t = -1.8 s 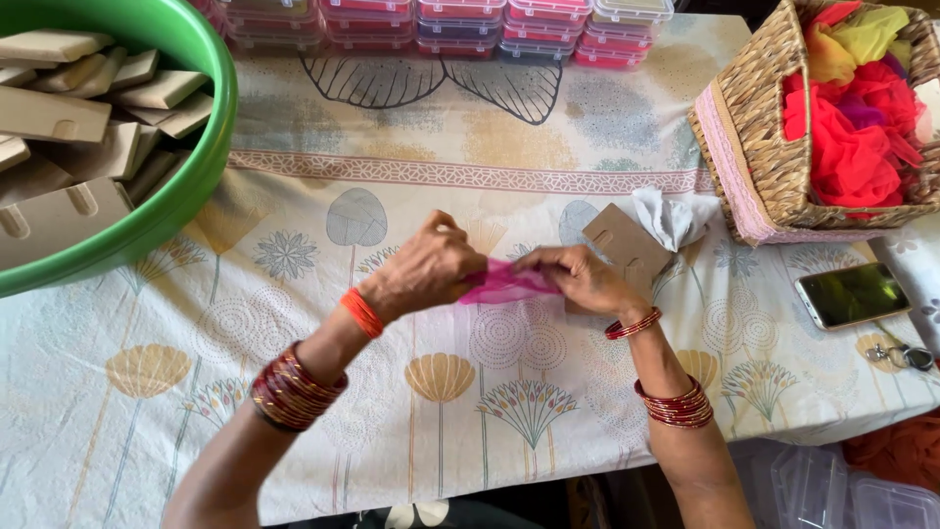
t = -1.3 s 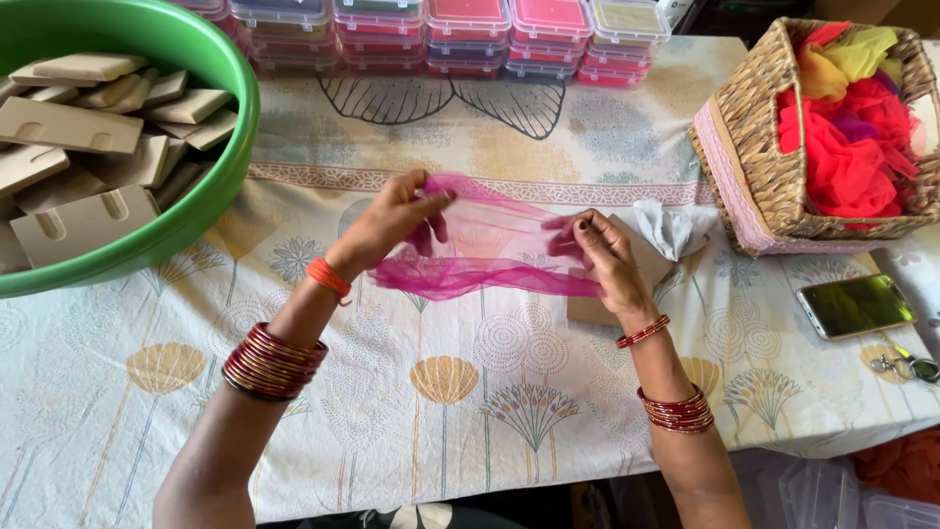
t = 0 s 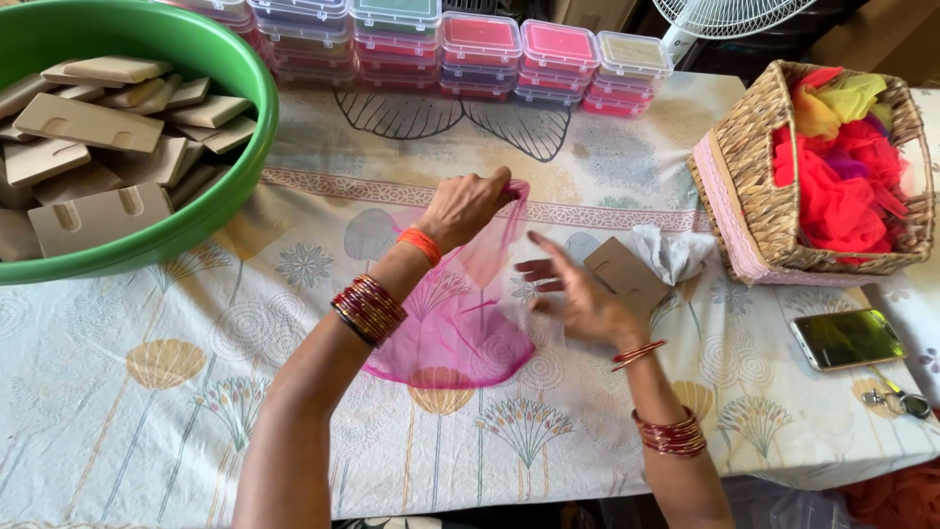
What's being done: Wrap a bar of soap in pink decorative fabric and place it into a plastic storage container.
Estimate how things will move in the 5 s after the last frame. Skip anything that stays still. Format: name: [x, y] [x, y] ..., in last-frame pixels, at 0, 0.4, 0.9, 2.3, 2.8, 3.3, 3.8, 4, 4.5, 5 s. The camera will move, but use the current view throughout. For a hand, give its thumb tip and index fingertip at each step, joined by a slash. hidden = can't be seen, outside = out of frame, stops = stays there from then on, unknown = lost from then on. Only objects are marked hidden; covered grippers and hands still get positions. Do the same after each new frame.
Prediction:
sheer pink fabric: [452, 316] [477, 302] [486, 295] [487, 293] [491, 290] [490, 266] [495, 271] [493, 289] [498, 306] [498, 306]
tan notched soap bar: [602, 329] [602, 329] [602, 329] [602, 329] [602, 329] [602, 329] [602, 329] [602, 329] [611, 306] [635, 274]
left hand: [517, 192]/[501, 181] [521, 186]/[497, 176] [501, 187]/[504, 184] [514, 198]/[533, 178] [490, 171]/[507, 160] [478, 349]/[478, 321] [443, 367]/[432, 367] [447, 389]/[431, 388] [469, 332]/[463, 303] [505, 306]/[511, 271]
right hand: [528, 312]/[529, 241] [541, 336]/[520, 312] [583, 297]/[581, 273] [521, 198]/[518, 153] [551, 189]/[556, 168] [557, 364]/[552, 330] [572, 369]/[568, 350] [576, 386]/[567, 370] [605, 340]/[601, 286] [630, 291]/[654, 231]

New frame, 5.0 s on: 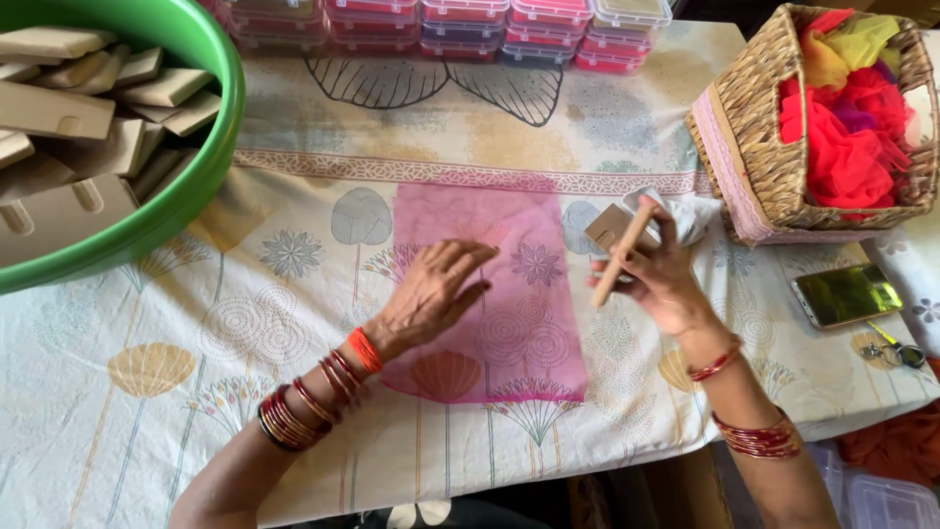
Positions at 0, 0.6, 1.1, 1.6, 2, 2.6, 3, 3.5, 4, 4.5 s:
tan notched soap bar: [623, 253] [513, 253] [491, 270] [491, 273] [489, 277] [491, 291] [491, 291] [491, 297] [490, 293] hidden
tan notched soap bar: [614, 231] [614, 231] [614, 231] [629, 243] [632, 242] [551, 249] [514, 239] [491, 268] stops
left hand: [490, 288]/[494, 252] [478, 306]/[478, 235] [467, 305]/[458, 220] [466, 307]/[462, 227] [470, 315]/[471, 227] [558, 305]/[532, 172] [528, 273]/[493, 192] [467, 305]/[457, 228] [463, 314]/[454, 242] [457, 317]/[452, 245]
right hand: [617, 268]/[640, 203] [547, 246]/[550, 239] [613, 253]/[618, 238] [631, 278]/[655, 229] [628, 277]/[663, 224] [558, 313]/[580, 228] [541, 311]/[536, 231] [526, 310]/[518, 235] [526, 313]/[514, 238] [523, 312]/[512, 240]

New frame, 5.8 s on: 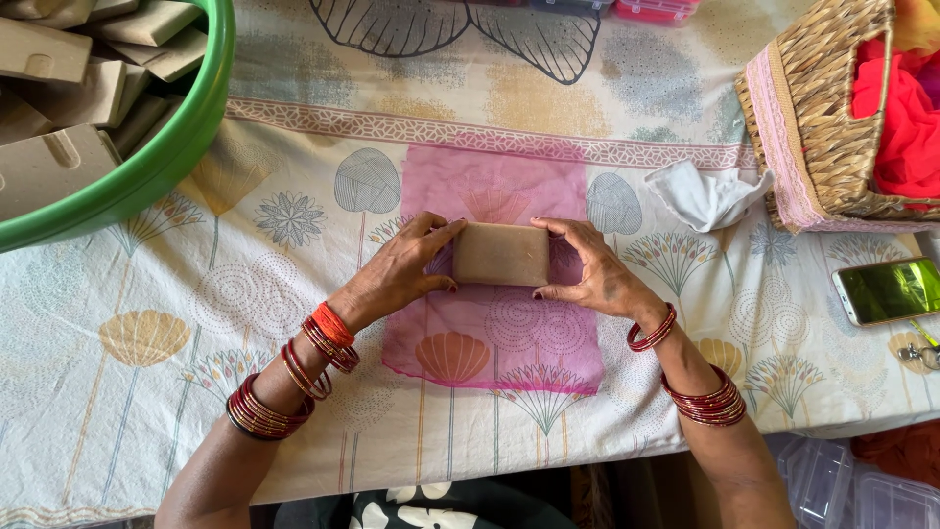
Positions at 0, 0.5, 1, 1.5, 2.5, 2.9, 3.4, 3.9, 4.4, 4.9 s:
sheer pink fabric: [493, 288] [493, 288] [502, 279] [499, 295] [500, 295] [499, 303] [499, 301] [498, 306] [504, 311] [501, 334]
tan notched soap bar: [501, 254] [505, 253] [505, 253] [505, 253] [505, 253] [506, 255] [503, 252] [507, 255] [510, 270] [511, 305]
left hand: [451, 290]/[463, 221] [458, 191]/[455, 151] [464, 150]/[462, 145] [470, 186]/[462, 181] [462, 308]/[447, 296] [492, 294]/[499, 203] [479, 291]/[479, 213] [497, 283]/[493, 210] [484, 275]/[500, 232] [473, 314]/[502, 280]
right hand: [538, 301]/[536, 224] [558, 213]/[562, 165] [548, 167]/[548, 134] [558, 212]/[565, 196] [564, 337]/[568, 309] [528, 297]/[526, 223] [529, 298]/[529, 213] [527, 294]/[525, 223] [525, 297]/[534, 248] [548, 315]/[537, 278]

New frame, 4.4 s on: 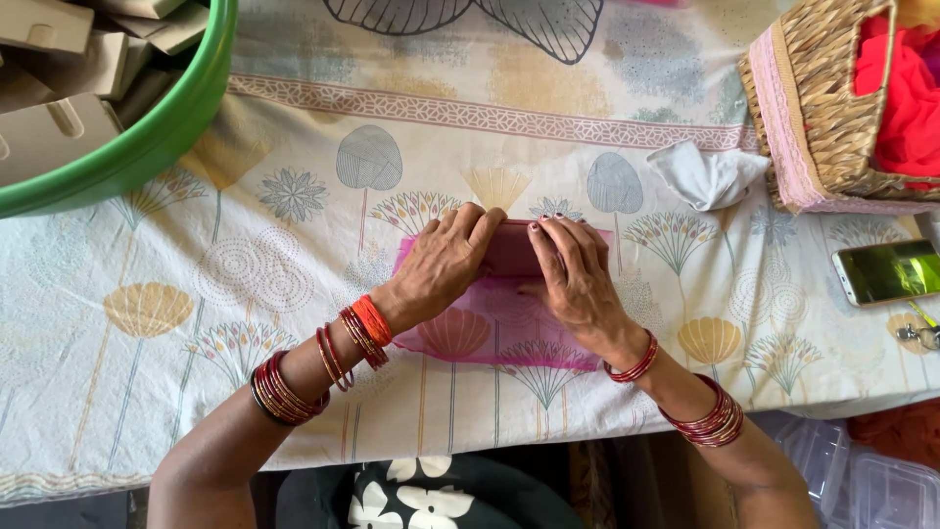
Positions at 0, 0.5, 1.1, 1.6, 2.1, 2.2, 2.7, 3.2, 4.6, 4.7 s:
sheer pink fabric: [502, 291] [498, 315] [502, 313] [503, 313] [503, 357] [501, 369] [502, 373] [513, 416] [516, 273] [516, 273]
tan notched soap bar: [508, 250] [509, 285] [505, 299] [502, 300] hidden hidden hidden hidden hidden hidden
left hand: [483, 255]/[499, 211] [471, 294]/[501, 260] [491, 364]/[496, 319] [484, 317]/[463, 264] [471, 364]/[486, 354] [465, 394]/[487, 370] [492, 416]/[489, 337] [464, 441]/[472, 383] [462, 267]/[497, 267] [463, 267]/[494, 269]
right hand: [523, 278]/[533, 227] [546, 296]/[535, 258] [536, 336]/[529, 283] [522, 324]/[524, 265] [537, 376]/[537, 342] [547, 385]/[530, 359] [540, 400]/[536, 329] [537, 447]/[559, 389] [572, 289]/[548, 280] [555, 290]/[545, 280]

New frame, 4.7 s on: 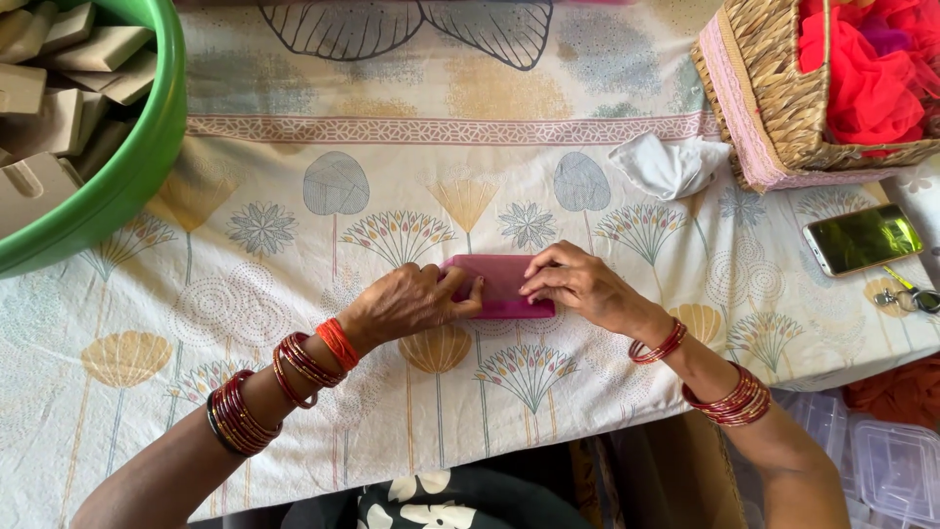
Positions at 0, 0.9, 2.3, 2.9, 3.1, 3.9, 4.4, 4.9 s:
sheer pink fabric: [499, 285] [506, 292] [508, 283] [487, 281] [494, 279] [506, 288] [500, 280] [430, 257]
clear plastic hinged container: [896, 467] [896, 467] [896, 467] [896, 467] [896, 467] [896, 467] outside [787, 267]
left hand: [444, 287]/[474, 285] [478, 293]/[484, 289] [512, 317]/[506, 240] [527, 315]/[523, 251] [507, 303]/[524, 253] [519, 324]/[516, 264] [492, 313]/[513, 251] [429, 239]/[457, 233]
right hand: [538, 300]/[526, 291] [523, 295]/[532, 265] [520, 301]/[531, 294] [533, 293]/[543, 254] [596, 234]/[575, 206] outside outside [821, 343]/[805, 340]

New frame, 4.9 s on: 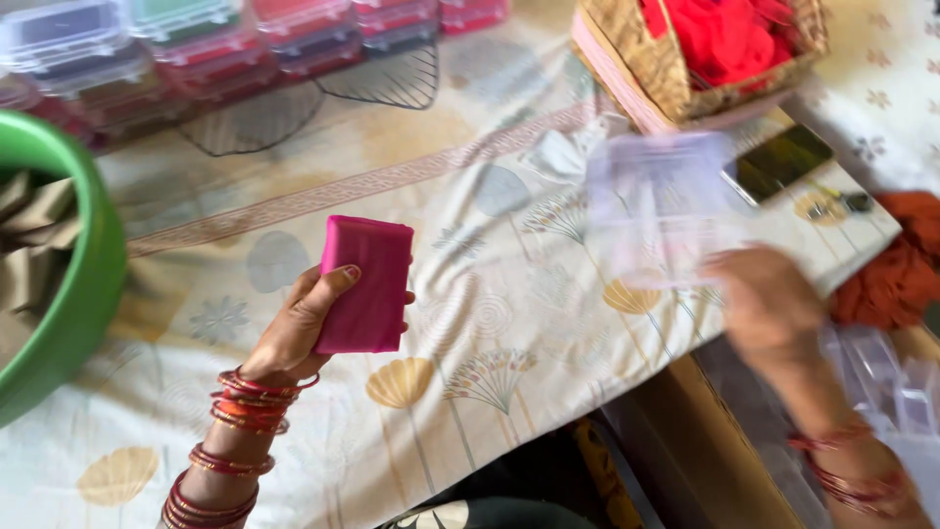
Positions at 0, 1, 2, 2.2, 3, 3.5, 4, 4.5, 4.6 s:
sheer pink fabric: [364, 285] [400, 239] [484, 285] [473, 292] [474, 334] [482, 325] [462, 327] stops
clear plastic hinged container: [664, 209] [467, 271] [424, 272] [428, 277] [440, 310] [438, 303] [440, 297] [462, 330] [458, 333]
left hand: [353, 268]/[388, 259] [408, 250]/[409, 240] [479, 312]/[474, 298] [479, 309]/[464, 300] [481, 321]/[464, 293] [483, 326]/[469, 309] [457, 331]/[459, 310] [399, 374]/[392, 343] [415, 367]/[401, 319]
right hand: [729, 267]/[714, 268] [515, 247]/[502, 244] [438, 214]/[384, 221] [440, 218]/[384, 224] [434, 240]/[381, 252] [442, 233]/[387, 241] [447, 235]/[395, 241] [497, 376]/[464, 370] [498, 390]/[468, 371]

